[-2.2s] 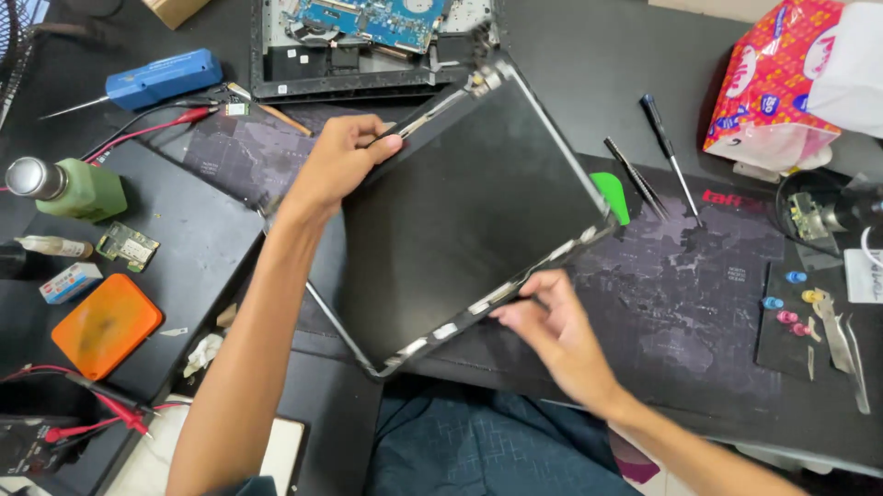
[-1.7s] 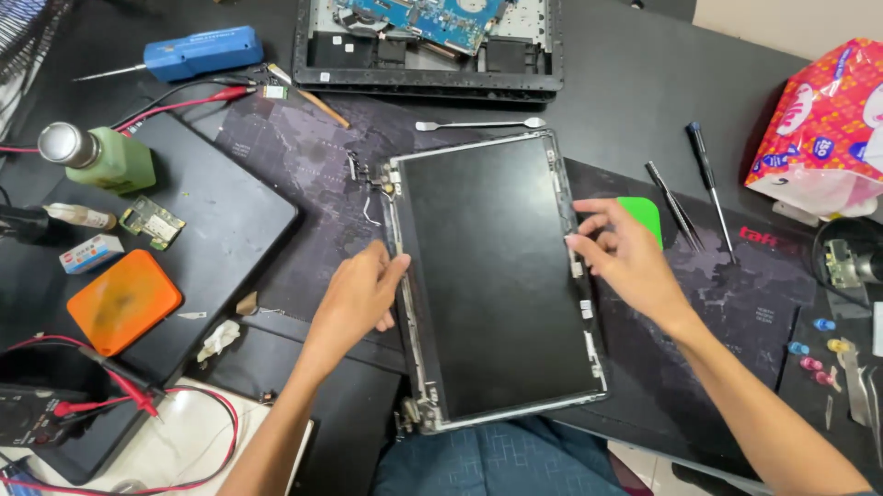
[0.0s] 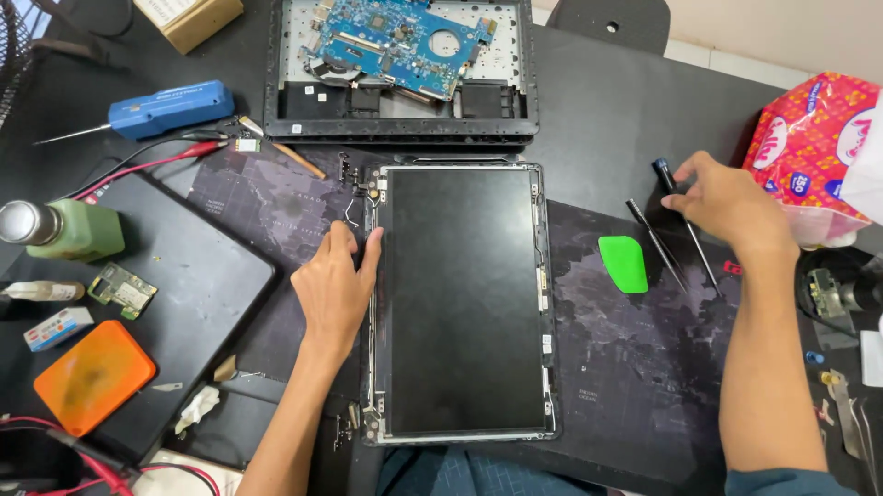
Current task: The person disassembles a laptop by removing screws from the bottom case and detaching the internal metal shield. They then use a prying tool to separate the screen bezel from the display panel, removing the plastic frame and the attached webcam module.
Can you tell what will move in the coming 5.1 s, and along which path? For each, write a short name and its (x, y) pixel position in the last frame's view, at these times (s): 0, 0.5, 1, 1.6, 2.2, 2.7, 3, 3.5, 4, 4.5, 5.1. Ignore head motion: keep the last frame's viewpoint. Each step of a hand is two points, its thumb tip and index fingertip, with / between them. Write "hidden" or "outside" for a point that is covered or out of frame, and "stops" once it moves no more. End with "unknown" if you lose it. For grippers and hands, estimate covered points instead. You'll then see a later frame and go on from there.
thin black screwdriver with blue cap: (686, 220) (686, 220) (686, 220) (686, 220) (674, 201) (468, 126) (346, 148) (393, 153) (383, 156) (364, 173) (346, 194)
left hand: (376, 232)/(348, 250) (340, 205)/(325, 222) (336, 187)/(338, 161) (346, 208)/(339, 179) (354, 210)/(332, 189) (368, 229)/(361, 202) (372, 242)/(375, 223) (375, 241)/(367, 227) (366, 250)/(376, 233) stops

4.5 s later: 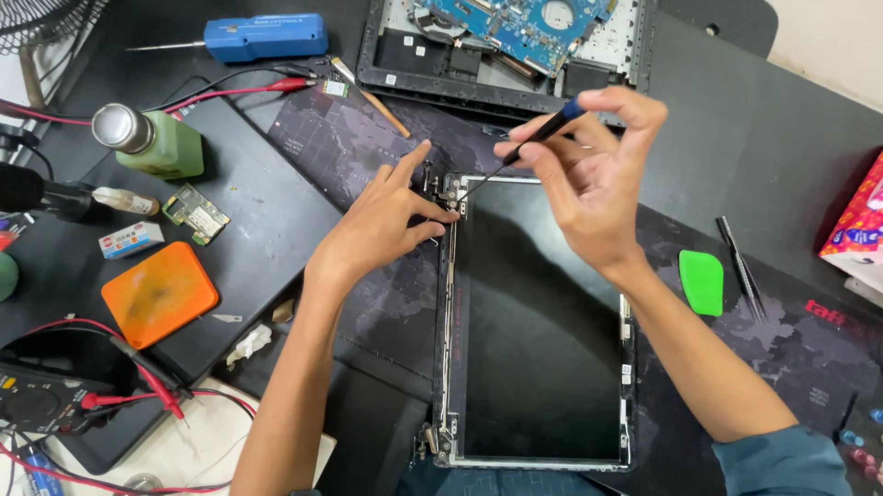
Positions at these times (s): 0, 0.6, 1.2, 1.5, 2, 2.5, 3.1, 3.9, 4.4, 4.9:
thin black screwdriver with blue cap: (519, 153) (478, 172) (445, 157) (448, 157) (457, 150) (438, 159) (464, 168) (427, 176) (391, 191) (430, 132)
left hand: (439, 236)/(456, 216) (437, 231)/(453, 217) (458, 176)/(468, 151) (461, 177)/(448, 170) (474, 180)/(478, 148) (473, 175)/(465, 151) (482, 194)/(473, 167) (474, 188)/(468, 156) (457, 218)/(446, 175) (393, 162)/(396, 150)
right hand: (529, 150)/(587, 115) (487, 179)/(528, 140) (456, 157)/(487, 138) (460, 157)/(472, 141) (470, 155)/(490, 129) (461, 167)/(482, 133) (474, 163)/(499, 134) (475, 157)/(498, 124) (483, 155)/(509, 110) (548, 84)/(613, 57)

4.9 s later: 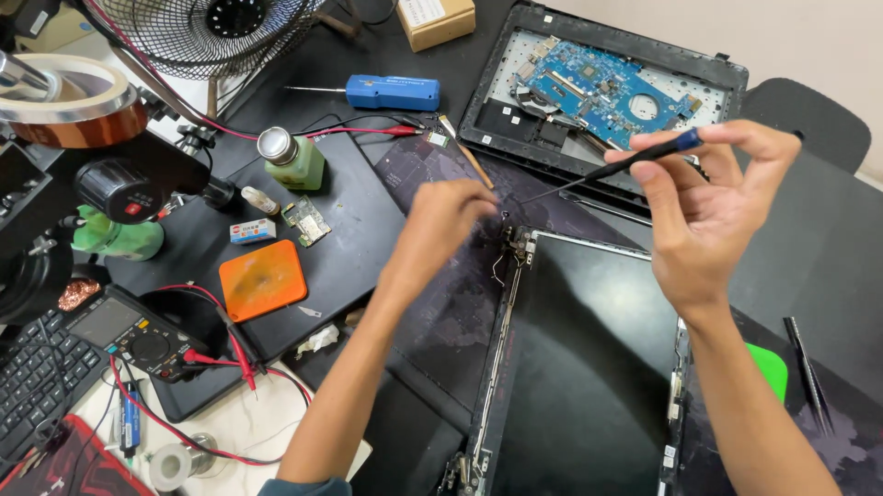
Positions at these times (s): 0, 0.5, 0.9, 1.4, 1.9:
thin black screwdriver with blue cap: (607, 171) (580, 173) (582, 174) (734, 196) (806, 240)
left hand: (488, 203)/(492, 194) (416, 125)/(416, 120) (423, 125)/(426, 120) (590, 226)/(593, 219) (676, 274)/(685, 265)
right hand: (645, 159)/(708, 146) (586, 181)/(616, 152) (588, 180)/(619, 150) (761, 186)/(833, 161) (832, 233)/outside

